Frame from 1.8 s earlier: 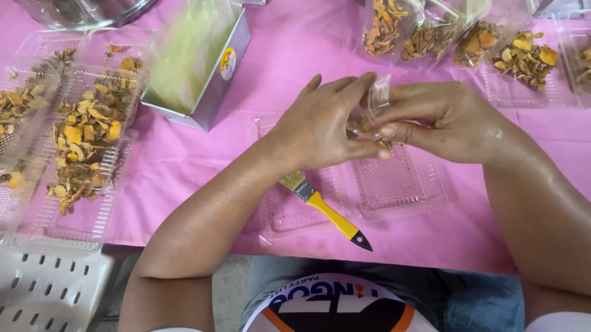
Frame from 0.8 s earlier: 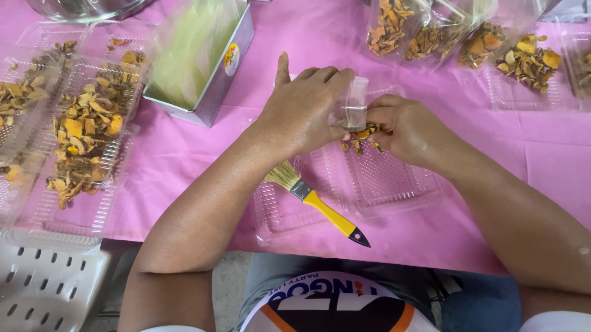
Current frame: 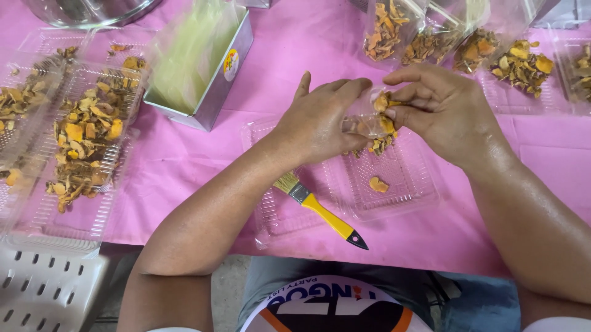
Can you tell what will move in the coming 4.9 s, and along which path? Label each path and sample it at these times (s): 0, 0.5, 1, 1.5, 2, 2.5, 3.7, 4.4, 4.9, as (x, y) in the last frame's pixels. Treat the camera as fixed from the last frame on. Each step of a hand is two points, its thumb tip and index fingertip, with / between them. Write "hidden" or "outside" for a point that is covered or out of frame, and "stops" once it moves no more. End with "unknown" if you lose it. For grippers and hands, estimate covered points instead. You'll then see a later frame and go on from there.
small clear zip bag: (365, 113) (370, 110) (373, 104) (356, 92) (345, 100) (355, 108) (365, 106) (339, 61) (348, 72)
dried turmeric slices: (383, 103) (385, 110) (378, 143) (352, 144) (370, 121) (379, 102) (372, 103) (345, 140) (348, 145)
left hand: (370, 145)/(368, 87) (375, 142)/(374, 81) (388, 145)/(390, 64) (362, 132)/(362, 56) (340, 138)/(342, 82) (346, 136)/(353, 83) (361, 138)/(366, 76) (352, 87)/(343, 12) (344, 101)/(349, 42)
right hand: (386, 112)/(386, 86) (402, 106)/(392, 89) (407, 99)/(411, 96) (356, 155)/(347, 134) (373, 123)/(367, 113) (377, 111)/(384, 88) (378, 105)/(376, 103) (357, 143)/(340, 131) (356, 139)/(344, 138)

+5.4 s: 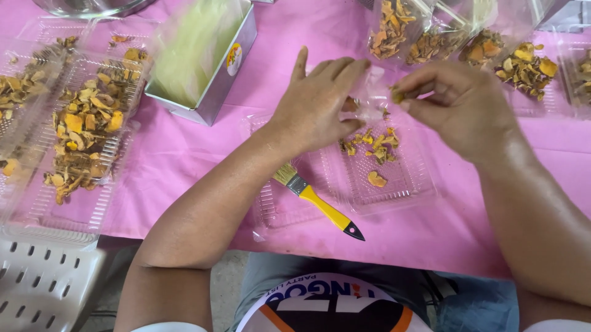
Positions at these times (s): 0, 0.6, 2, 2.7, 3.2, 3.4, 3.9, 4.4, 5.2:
small clear zip bag: (368, 95) (369, 101) (367, 92) (373, 104) (335, 61) (354, 62) (371, 79) (360, 87) (366, 97)
dried turmeric slices: (397, 96) (374, 104) (408, 86) (375, 113) (353, 149) (348, 148) (347, 148) (355, 148) (374, 100)
left hand: (362, 131)/(369, 66) (379, 132)/(375, 71) (369, 132)/(372, 56) (378, 142)/(378, 70) (317, 48)/(346, 18) (367, 88)/(364, 23) (384, 118)/(379, 38) (357, 121)/(364, 49) (371, 134)/(371, 68)
right hand: (400, 103)/(396, 89) (389, 102)/(386, 93) (397, 100)/(399, 79) (390, 98)/(393, 91) (349, 161)/(337, 124) (350, 153)/(344, 141) (349, 162)/(336, 145) (366, 152)/(356, 150) (383, 102)/(381, 89)

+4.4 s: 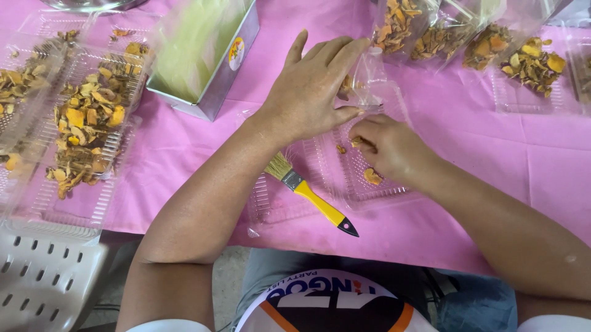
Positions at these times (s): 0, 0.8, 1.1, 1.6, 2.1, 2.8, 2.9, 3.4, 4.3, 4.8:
small clear zip bag: (362, 81) (368, 92) (372, 83) (347, 54) (368, 88) (380, 60) (357, 48) (360, 60) (343, 47) (348, 54)
dried turmeric slices: (356, 144) (376, 94) (381, 156) (378, 160) (387, 110) (368, 168) stops
left hand: (358, 116)/(366, 43) (372, 129)/(374, 62) (385, 114)/(383, 57) (354, 65)/(353, 34) (372, 125)/(376, 47) (387, 100)/(387, 34) (371, 76)/(365, 33) (376, 98)/(360, 19) (363, 70)/(341, 15) (366, 86)/(342, 16)
right hand: (367, 148)/(357, 145) (386, 96)/(384, 83) (427, 80)/(417, 74) (404, 159)/(371, 149) (387, 113)/(386, 115) (451, 60)/(450, 58) (413, 73)/(407, 77) (405, 82)/(413, 100) (335, 113)/(330, 114) (343, 138)/(334, 128)

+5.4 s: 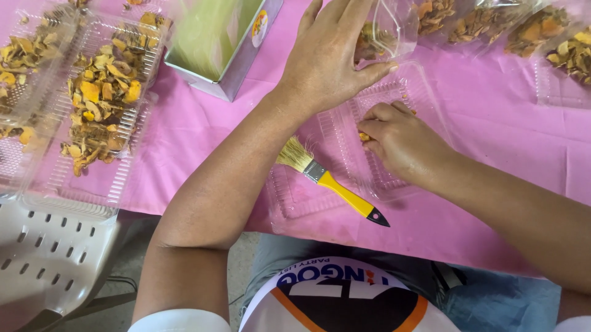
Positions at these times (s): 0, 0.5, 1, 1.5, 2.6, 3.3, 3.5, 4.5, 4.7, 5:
small clear zip bag: (383, 35) (388, 37) (392, 58) (400, 47) (399, 54) (402, 52) (403, 56) (374, 45) (378, 47) (386, 41)
dried turmeric slices: (365, 136) (378, 131) (416, 47) (400, 161) (398, 163) (404, 143) (465, 61) (380, 54) (389, 58) (392, 66)
left hand: (392, 69)/outside (393, 75)/outside (408, 93)/(404, 11) (408, 86)/outside (412, 92)/(413, 3) (414, 93)/(415, 5) (411, 93)/(413, 7) (372, 13)/(363, 10) (389, 25)/(382, 26) (404, 45)/(401, 10)
right hand: (366, 144)/(359, 136) (378, 137)/(374, 134) (418, 46)/(413, 24) (442, 71)/(429, 69) (424, 161)/(370, 145) (406, 154)/(395, 150) (462, 67)/(460, 54) (449, 147)/(437, 158) (432, 151)/(433, 161) (388, 170)/(382, 165)

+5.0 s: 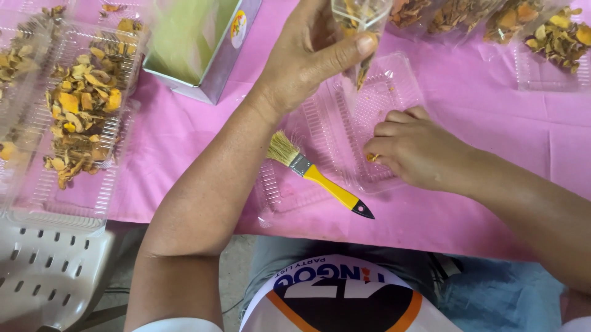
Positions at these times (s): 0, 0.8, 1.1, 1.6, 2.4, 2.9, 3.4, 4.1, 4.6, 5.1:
small clear zip bag: (360, 37) (384, 38) (388, 49) (375, 36) (384, 21) (381, 17) (386, 26) (376, 67) (372, 49) (385, 62)
dried turmeric slices: (362, 63) (379, 41) (378, 57) (362, 56) (366, 40) (360, 40) (365, 49) (357, 85) (354, 67) (374, 78)
left hand: (378, 40)/(373, 5) (395, 78)/outside (399, 91)/(402, 1) (375, 26)/outside (351, 12)/outside (350, 10)/outside (359, 22)/outside (377, 47)/(386, 30) (357, 16)/(363, 4) (383, 36)/(388, 27)
right hand: (376, 165)/(371, 160) (410, 5)/outside (409, 59)/(401, 27) (430, 9)/(410, 16) (377, 171)/(374, 168) (372, 191)/(381, 165) outside (409, 73)/(368, 69) (417, 37)/(424, 20) (401, 39)/(430, 0)

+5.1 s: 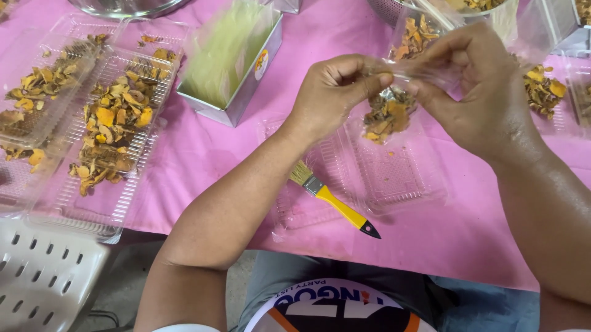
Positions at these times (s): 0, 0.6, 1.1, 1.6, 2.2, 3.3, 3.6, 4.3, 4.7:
small clear zip bag: (392, 103) (393, 106) (382, 111) (381, 111) (380, 99) (383, 117) (378, 120) (389, 41) (384, 37)
dried turmeric slices: (388, 115) (391, 116) (380, 114) (379, 116) (374, 106) (381, 123) (376, 127) (387, 46) (382, 42)
left hand: (390, 83)/(394, 76) (391, 88)/(395, 78) (387, 87)/(387, 90) (386, 86)/(384, 86) (378, 76)/(371, 75) (383, 82)/(377, 87) (385, 86)/(380, 91) (338, 39)/(325, 4) (336, 52)/(327, 14)
right hand: (406, 86)/(430, 59) (403, 73)/(406, 83) (396, 82)/(401, 93) (412, 82)/(412, 90) (416, 76)/(414, 77) (398, 82)/(397, 88) (395, 88)/(395, 96) (419, 23)/(416, 31) (395, 32)/(404, 13)

